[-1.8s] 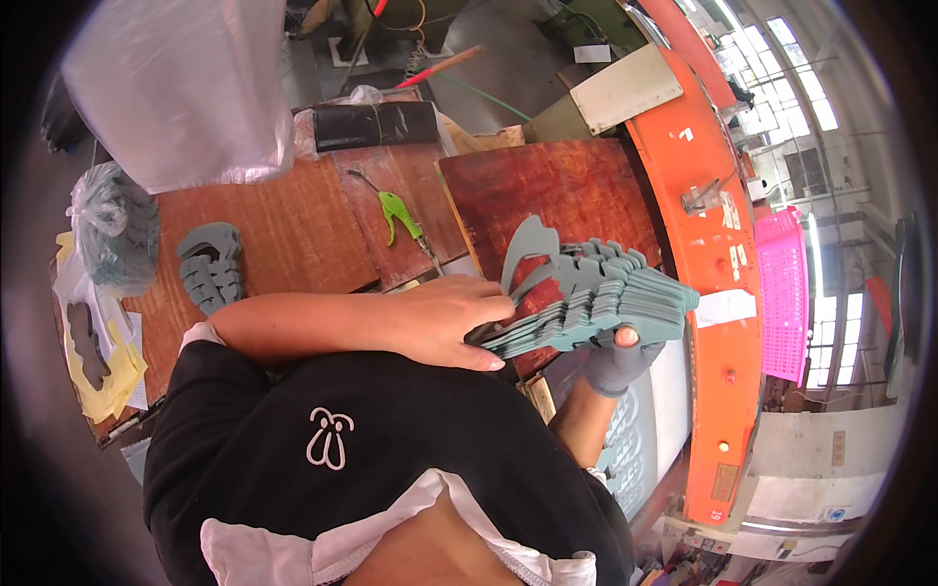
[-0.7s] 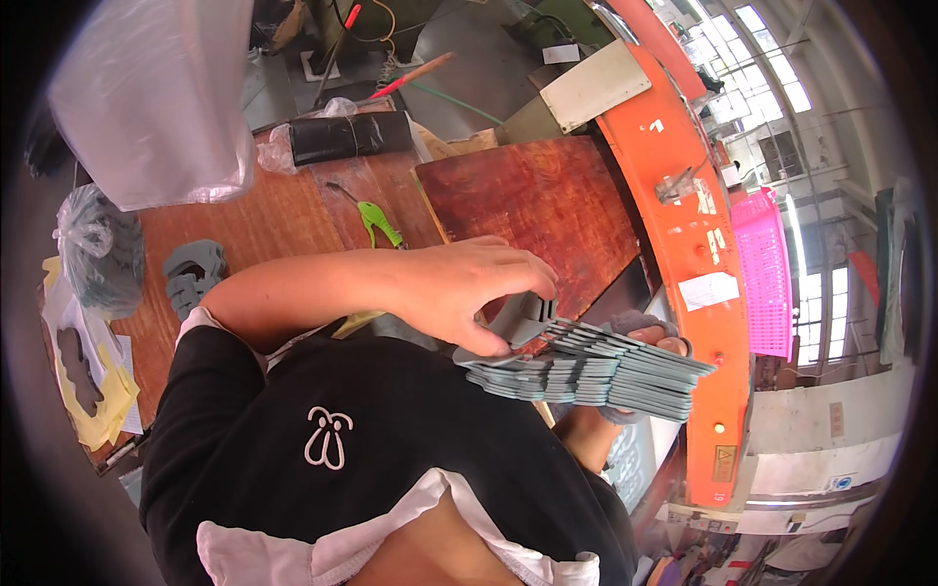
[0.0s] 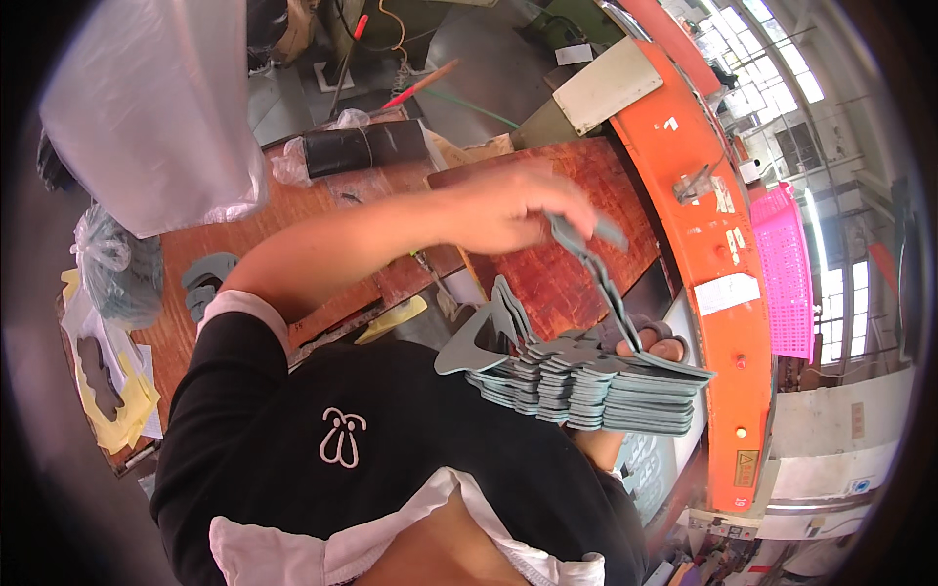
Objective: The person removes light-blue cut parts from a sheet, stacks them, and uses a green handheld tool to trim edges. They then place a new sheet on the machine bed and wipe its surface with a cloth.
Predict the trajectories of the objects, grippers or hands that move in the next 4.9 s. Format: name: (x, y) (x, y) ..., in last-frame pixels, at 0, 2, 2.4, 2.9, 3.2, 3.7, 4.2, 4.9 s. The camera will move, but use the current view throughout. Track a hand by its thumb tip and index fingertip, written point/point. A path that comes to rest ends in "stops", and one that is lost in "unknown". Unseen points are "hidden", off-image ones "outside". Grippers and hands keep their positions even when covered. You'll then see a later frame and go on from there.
thick stack of light-blue cut parts: (579, 381) (576, 363) (577, 364) (567, 354) (564, 303) (535, 293) (471, 290) (316, 311)
left hand: (545, 229)/(590, 234) (437, 342)/(533, 325) (440, 341)/(533, 294) (467, 395)/(530, 335) (500, 273)/(540, 280) (472, 273)/(521, 286) (438, 279)/(453, 268) (279, 333)/(277, 321)
right hand: (649, 374)/(648, 354) (640, 384)/(645, 308) (641, 388)/(645, 313) (624, 389)/(622, 311) (628, 304)/(604, 265) (593, 270)/(557, 243) (513, 267)/(496, 257) (342, 274)/(334, 271)

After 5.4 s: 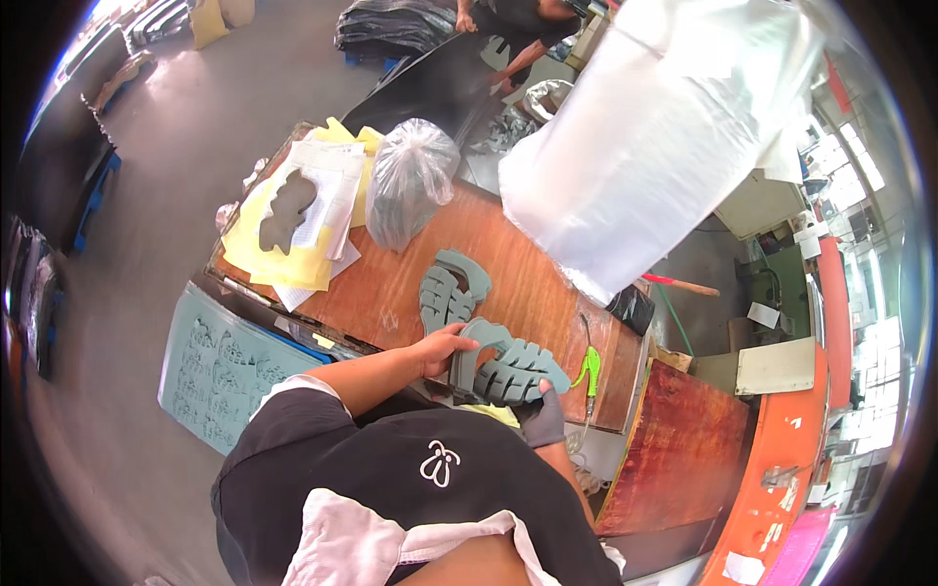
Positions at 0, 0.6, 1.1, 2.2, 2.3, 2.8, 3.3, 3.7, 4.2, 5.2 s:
thick stack of light-blue cut parts: (507, 368) (449, 375) (458, 290) (449, 300) (450, 301) (454, 310) (458, 317) (457, 314) (453, 302) (453, 294)
left hand: (476, 342)/(478, 330) (444, 333)/(449, 326) (474, 264)/(488, 263) (450, 276)/(441, 276) (445, 272)/(436, 272) (462, 259)/(449, 249) (466, 272)/(459, 260) (443, 298)/(431, 287) (430, 294)/(419, 295) (440, 287)/(437, 295)
right hand: (542, 383)/(534, 368) (465, 413)/(463, 391) (440, 326)/(433, 315) (475, 286)/(491, 290) (483, 293)/(492, 298) (490, 294)/(486, 298) (505, 310)/(501, 314) (476, 332)/(471, 341) (486, 387)/(489, 389) (466, 320)/(451, 320)

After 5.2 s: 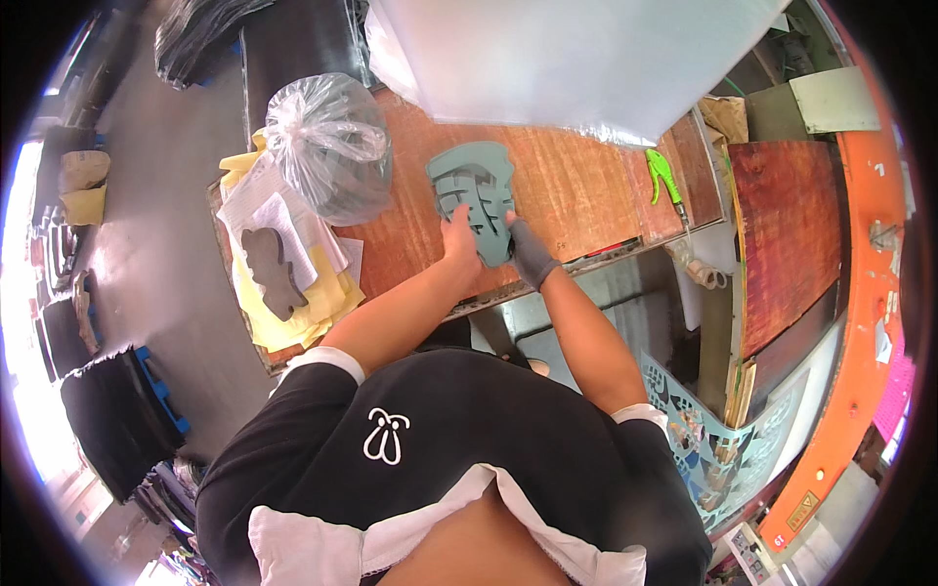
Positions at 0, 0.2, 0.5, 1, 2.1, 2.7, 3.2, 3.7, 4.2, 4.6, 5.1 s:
light-blue sheet with cut-out holes: (711, 447) (711, 447) (711, 447) (711, 447) (755, 479) (740, 481) (664, 543) (533, 549) (486, 510) (398, 462) (381, 399)
left hand: (456, 203)/(460, 206) (452, 225)/(467, 228) (475, 233)/(482, 240) (490, 265)/(500, 278) (774, 372)/(771, 369) (808, 378)/(803, 368) (746, 542)/(741, 541) outside outside outside (398, 527)/(389, 531)
right hand: (506, 213)/(491, 217) (504, 220)/(499, 224) (493, 234)/(493, 240) (509, 261)/(521, 265) (725, 511)/(720, 516) (724, 533)/(719, 529) (605, 562)/(605, 553) (493, 547)/(489, 542) (479, 544)/(476, 534) (326, 492)/(330, 480) (351, 430)/(339, 419)

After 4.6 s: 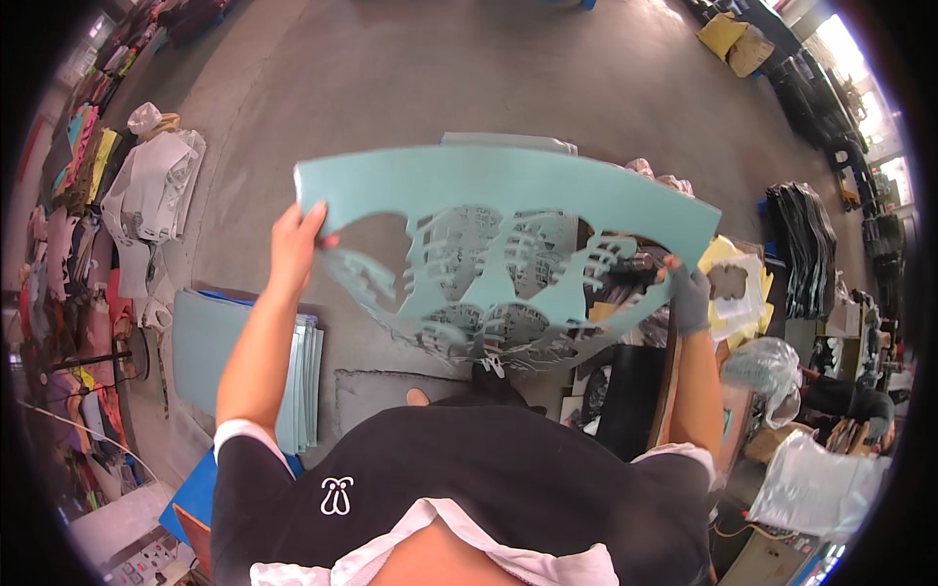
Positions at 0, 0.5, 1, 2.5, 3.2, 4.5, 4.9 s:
left hand: (320, 204)/(330, 204) (428, 200)/(414, 179) (341, 384)/(333, 377) (251, 378)/(257, 383) (219, 339)/(224, 334) (228, 263)/(238, 262) (230, 261)/(238, 261)
right hand: (676, 259)/(666, 260) (579, 238)/(588, 231) (531, 351)/(538, 354) (212, 260)/(219, 256) (179, 293)/(181, 288) (182, 299)/(182, 297) (187, 334)/(189, 337)

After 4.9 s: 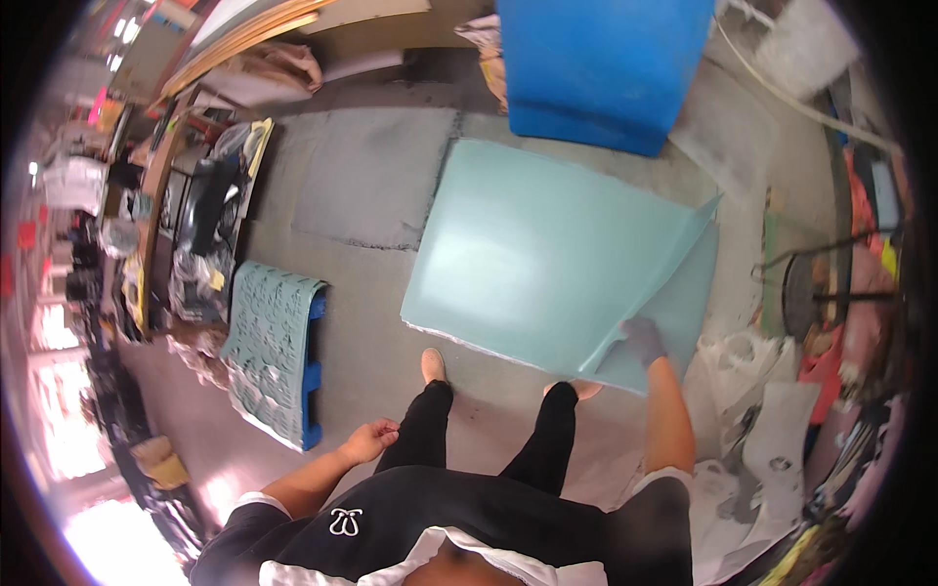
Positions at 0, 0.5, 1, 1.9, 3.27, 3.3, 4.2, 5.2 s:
uncut light-blue sheet: (550, 264) (363, 285) (233, 303) (150, 182) outside outside outside outside
left hand: (396, 435)/(396, 429) (268, 296)/(300, 293) (118, 331)/(130, 327) (43, 200)/(51, 184) (202, 56)/(209, 55) (204, 49)/(210, 48) (209, 48)/(208, 56) (220, 29)/(217, 35)
right hand: (621, 336)/(620, 330) (294, 437)/(315, 437) (139, 415)/(148, 402) (127, 111)/(130, 101) outside outside outside outside

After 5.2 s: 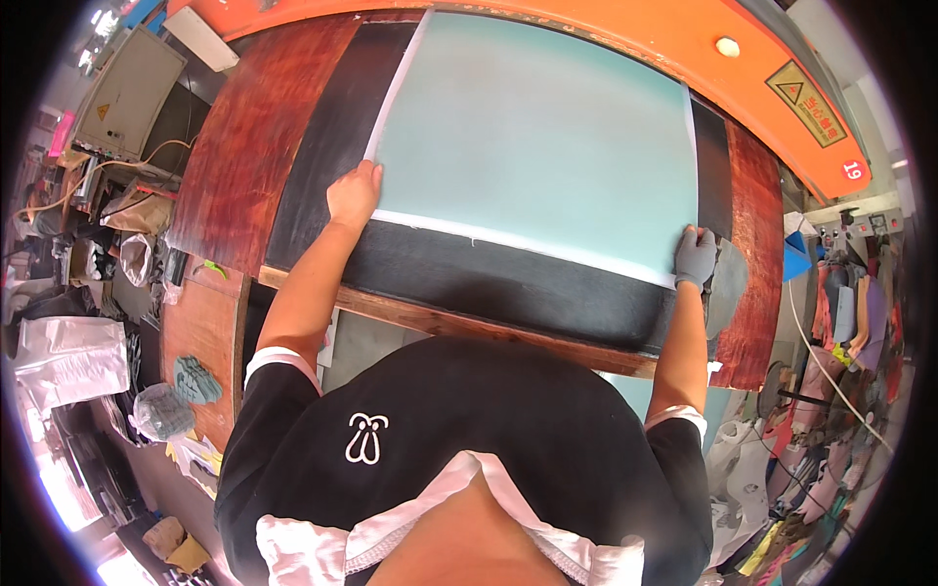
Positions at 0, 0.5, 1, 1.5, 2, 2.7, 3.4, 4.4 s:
gray shoe-pattern cutting die: (725, 286) (725, 286) (721, 272) (713, 269) (444, 140) (437, 142) (441, 145) (463, 36)
black sliding press tray with white cutting board: (528, 183) (528, 183) (528, 183) (528, 183) (528, 183) (528, 183) (528, 183) (538, 87)
left hand: (379, 170)/(366, 176) (397, 169)/(389, 147) (514, 194)/(518, 165) (383, 191)/(379, 165) (387, 202)/(384, 177) (413, 113)/(415, 93) (411, 99)/(423, 91) (416, 136)/(405, 135)
right hand: (690, 227)/(692, 236) (684, 244)/(697, 241) (694, 275)/(727, 269) (708, 254)/(721, 246) (434, 135)/(472, 111) (437, 219)/(455, 162) (432, 219)/(447, 171) (526, 153)/(536, 155)

